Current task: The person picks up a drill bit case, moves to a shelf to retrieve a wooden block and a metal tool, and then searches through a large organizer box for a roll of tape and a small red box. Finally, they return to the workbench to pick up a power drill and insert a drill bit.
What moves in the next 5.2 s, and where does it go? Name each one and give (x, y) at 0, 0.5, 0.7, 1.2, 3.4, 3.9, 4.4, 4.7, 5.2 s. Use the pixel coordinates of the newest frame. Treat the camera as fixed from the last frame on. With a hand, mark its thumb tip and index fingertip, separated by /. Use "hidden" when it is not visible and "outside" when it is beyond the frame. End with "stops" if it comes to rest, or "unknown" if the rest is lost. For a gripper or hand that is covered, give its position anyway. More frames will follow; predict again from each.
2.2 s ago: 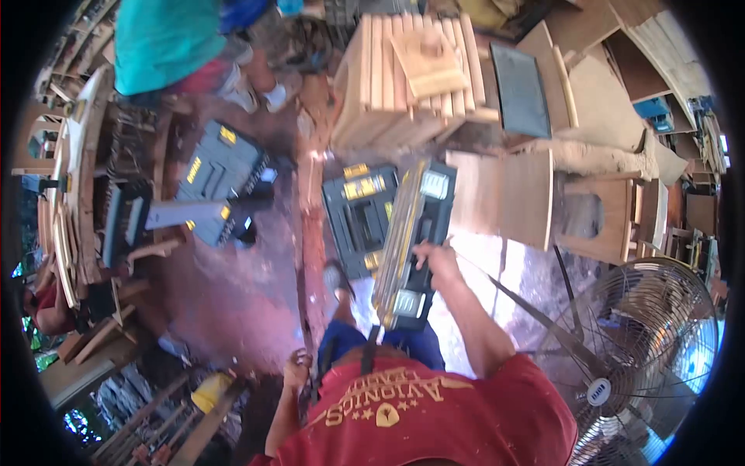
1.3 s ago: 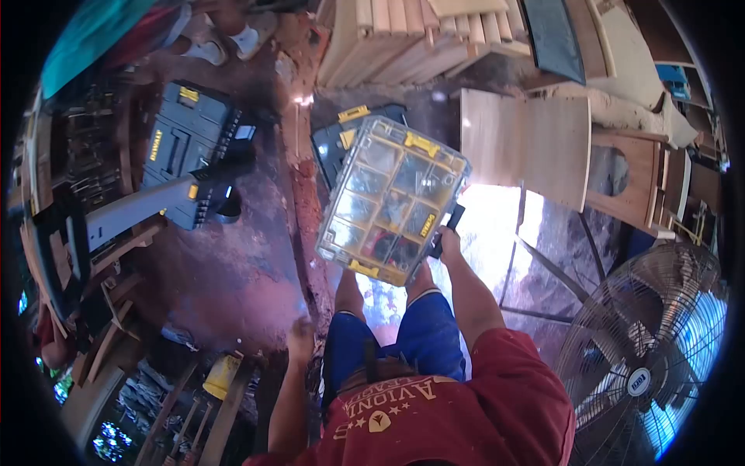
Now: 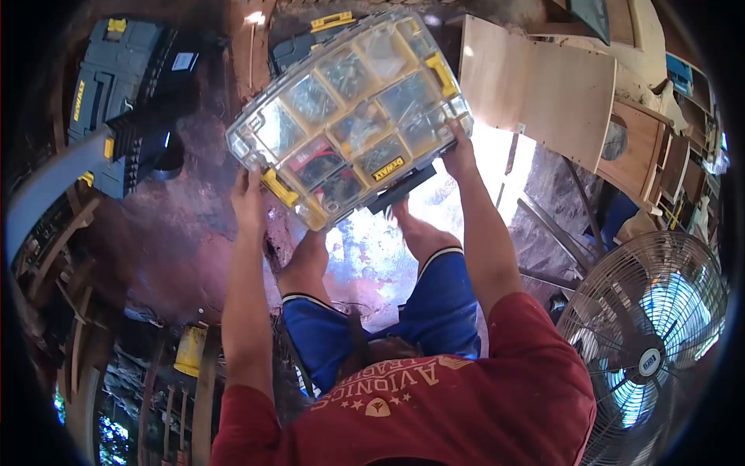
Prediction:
yellow and black organizer box with clear lid: (352, 119) (351, 126) (353, 130) (370, 136) hidden (343, 111) (342, 145) (341, 159) (339, 162)
left hand: (255, 166)/(260, 162) (335, 215)/(334, 207) (328, 221)/(328, 204) (332, 221)/(330, 209) unknown

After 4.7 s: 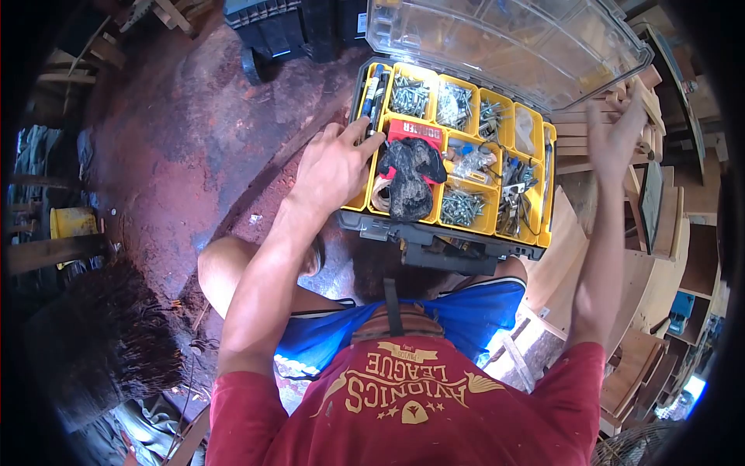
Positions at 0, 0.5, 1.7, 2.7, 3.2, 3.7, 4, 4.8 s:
red and black glove with white tape rolls: (409, 177) (409, 177) (406, 169) (533, 193) (531, 204) (526, 196) stops
small red cardboard box: (416, 132) (416, 132) (416, 132) (416, 132) (416, 132) (426, 138) (427, 139) (384, 65)
left hand: (365, 161)/(377, 134) (366, 157)/(373, 125) (367, 150)/(388, 121) unknown
right hand: (593, 101)/(635, 80) (512, 181)/(525, 161) (397, 196)/(407, 157) (538, 182)/(544, 168) (536, 195)/(544, 181) (535, 186)/(543, 171) (534, 190)/(543, 176) (535, 185)/(546, 170)

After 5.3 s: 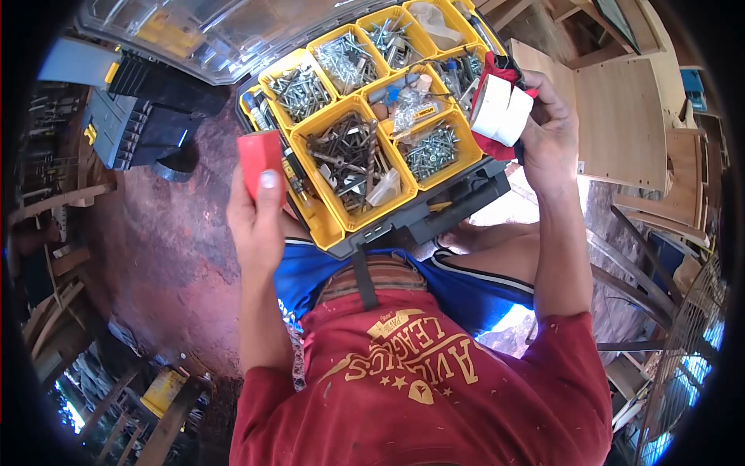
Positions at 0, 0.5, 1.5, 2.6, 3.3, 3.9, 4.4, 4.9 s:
red and black glove with white tape rolls: (502, 108) (595, 92) (597, 97) (591, 104) (570, 92) (552, 94) (544, 100) (529, 95)
small red cardboard box: (262, 163) (341, 183) (368, 193) stops
black marker pen: (275, 136) (275, 136) (275, 136) (275, 136) (275, 136) (275, 136) (291, 172) (285, 172)
left hand: (262, 171)/(266, 152) (337, 198)/(322, 157) (369, 224)/(351, 184) (291, 165)/(259, 129) (298, 189)/(270, 121) (268, 112)/(263, 96) (293, 156)/(267, 121) (311, 174)/(248, 126)
right hand: (501, 102)/(503, 75) (606, 88)/(609, 73) (614, 96)/(608, 78) (608, 102)/(605, 79) (577, 88)/(571, 71) (564, 89)/(564, 68) (547, 93)/(558, 71) (533, 91)/(540, 68)

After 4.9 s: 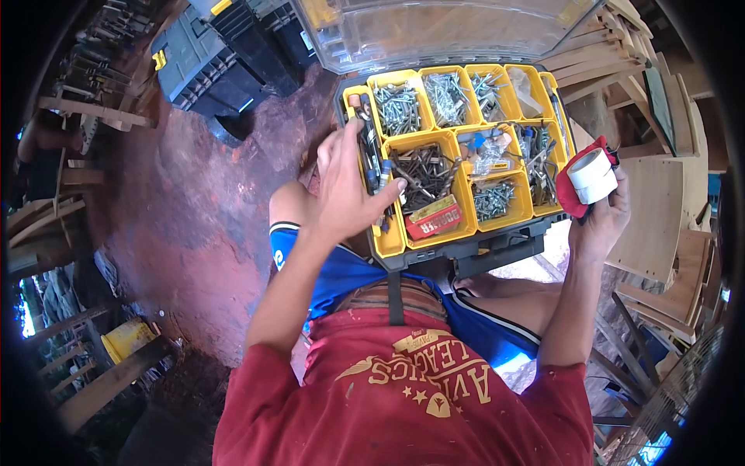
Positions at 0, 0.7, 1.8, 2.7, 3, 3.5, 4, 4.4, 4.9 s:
red and black glove with white tape rolls: (588, 178) (586, 183) (579, 183) (576, 184) (580, 188) (580, 188) (582, 188) (579, 191) (573, 186)
black marker pen: (372, 175) (389, 216) (394, 243) (386, 198) stops
left hand: (395, 185)/(356, 120) (394, 182)/(368, 136) (412, 247)/(416, 237) (392, 214)/(384, 178) (371, 194)/(354, 156) (358, 149)/(361, 117) (359, 153)/(362, 125) (360, 168)/(368, 155) (365, 184)/(372, 173)
right hand: (593, 176)/(602, 159) (590, 181)/(601, 167) (585, 179)/(595, 166) (580, 183)/(594, 168) (585, 187)/(599, 172) (582, 189)/(597, 169) (587, 188)/(599, 170) (583, 190)/(596, 174) (578, 183)/(589, 169)

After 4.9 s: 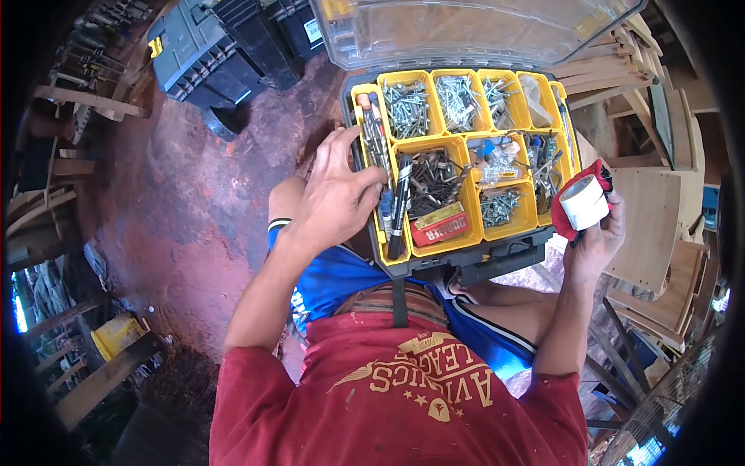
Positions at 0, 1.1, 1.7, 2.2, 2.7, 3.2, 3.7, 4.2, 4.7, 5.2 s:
left hand: (373, 189)/(381, 178) (354, 149)/(369, 134) (364, 159)/(375, 140) (369, 135)/(370, 106) (369, 130)/(371, 105) (369, 136)/(369, 106) (368, 136)/(377, 118) (367, 132)/(376, 109) (356, 139)/(367, 121) (366, 133)/(376, 113)

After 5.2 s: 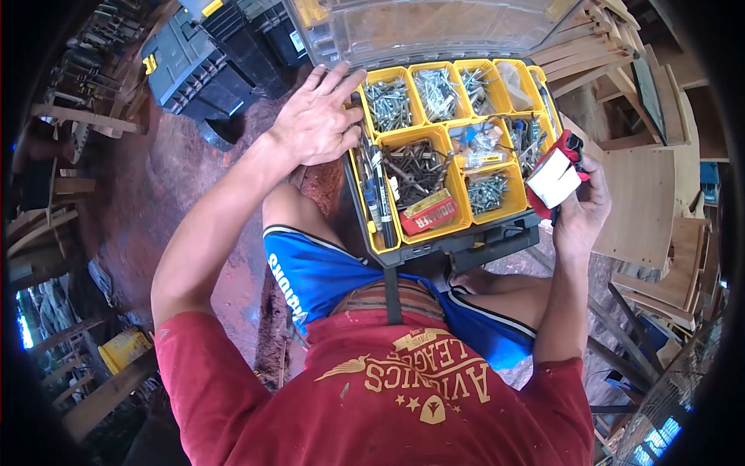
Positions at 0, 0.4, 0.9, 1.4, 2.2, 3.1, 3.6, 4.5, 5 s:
red and black glove with white tape rolls: (555, 176) (563, 177) (554, 170) (554, 173) (552, 181) (537, 177) (536, 180) (508, 182) (493, 182)
left hand: (349, 128)/(358, 110) (347, 123)/(356, 108) (353, 135)/(358, 120) (352, 138)/(356, 123) (356, 131)/(365, 122) (358, 133)/(360, 120) (356, 138)/(361, 131) (352, 141)/(359, 136) (335, 150)/(355, 135)
right hand: (556, 174)/(566, 158) (563, 175)/(575, 157) (553, 167)/(566, 149) (554, 174)/(568, 154) (551, 182)/(567, 164) (541, 184)/(553, 162) (538, 188)/(551, 167) (513, 195)/(518, 168) (504, 194)/(502, 163)

